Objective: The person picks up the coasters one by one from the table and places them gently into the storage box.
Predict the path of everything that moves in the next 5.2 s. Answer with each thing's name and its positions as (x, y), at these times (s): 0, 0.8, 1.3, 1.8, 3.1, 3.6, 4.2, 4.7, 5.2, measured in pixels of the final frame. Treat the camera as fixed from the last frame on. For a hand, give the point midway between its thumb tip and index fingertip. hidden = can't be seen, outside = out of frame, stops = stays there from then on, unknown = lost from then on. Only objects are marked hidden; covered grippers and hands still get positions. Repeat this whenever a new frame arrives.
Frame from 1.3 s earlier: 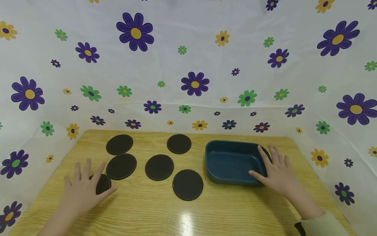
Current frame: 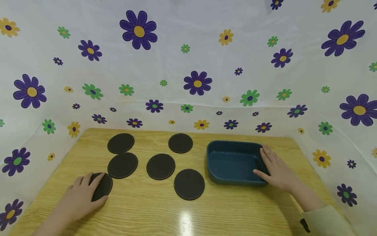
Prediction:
round black coaster: (97, 187) (101, 181) (118, 169) (138, 160) (191, 153) (211, 154) (227, 158) (226, 164) (224, 166)
left hand: (111, 183) (114, 177) (130, 167) (148, 159) (199, 153) (219, 155) (234, 159) (234, 163) (230, 161)

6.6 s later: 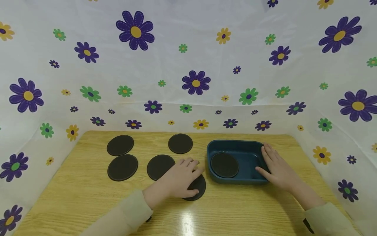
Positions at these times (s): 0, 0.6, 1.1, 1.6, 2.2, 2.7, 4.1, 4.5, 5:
round black coaster: (191, 186) (191, 185) (190, 185) (190, 183) (190, 176) (194, 166) (224, 158) (227, 161) (226, 165)
left hand: (202, 178) (203, 185) (202, 185) (201, 184) (199, 178) (203, 168) (233, 158) (237, 159) (237, 161)

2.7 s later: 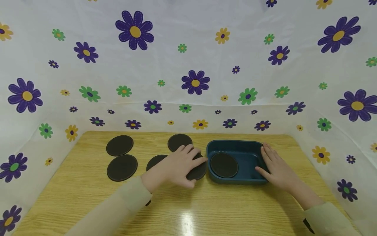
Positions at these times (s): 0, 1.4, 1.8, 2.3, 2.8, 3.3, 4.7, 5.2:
round black coaster: (193, 167) (223, 158) (227, 161) (226, 165) stops
left hand: (203, 168) (232, 158) (236, 159) (236, 161) (232, 158) (221, 150) (192, 141) (190, 142)

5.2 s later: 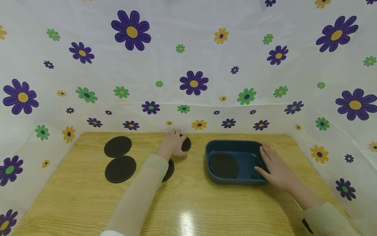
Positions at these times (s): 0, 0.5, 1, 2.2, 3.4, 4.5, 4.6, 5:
round black coaster: (179, 144) (179, 143) (178, 144) (188, 138) (222, 155) (224, 165) stops
left hand: (189, 143) (188, 143) (187, 143) (197, 139) (229, 156) (233, 160) stops

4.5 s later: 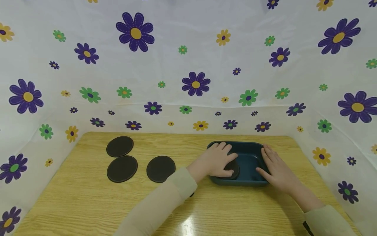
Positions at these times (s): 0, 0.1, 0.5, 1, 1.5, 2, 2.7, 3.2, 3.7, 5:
round black coaster: (161, 169) (161, 169) (161, 169) (161, 169) (161, 169) (161, 169) (161, 168) (162, 169) (163, 168) (190, 159)
left hand: (235, 162) (234, 162) (232, 163) (220, 164) (199, 163) (182, 167) (175, 168) (174, 168) (176, 169) (201, 160)

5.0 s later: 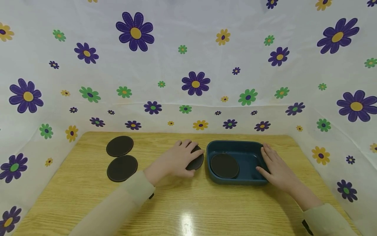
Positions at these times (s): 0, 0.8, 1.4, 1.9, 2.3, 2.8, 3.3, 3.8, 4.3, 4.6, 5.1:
round black coaster: (190, 158) (212, 156) (224, 158) (226, 162) (227, 164) stops
left hand: (201, 159) (222, 159) (233, 160) (237, 162) (237, 163) (236, 163) (234, 165) (222, 165) (205, 164) (192, 163) (175, 163)

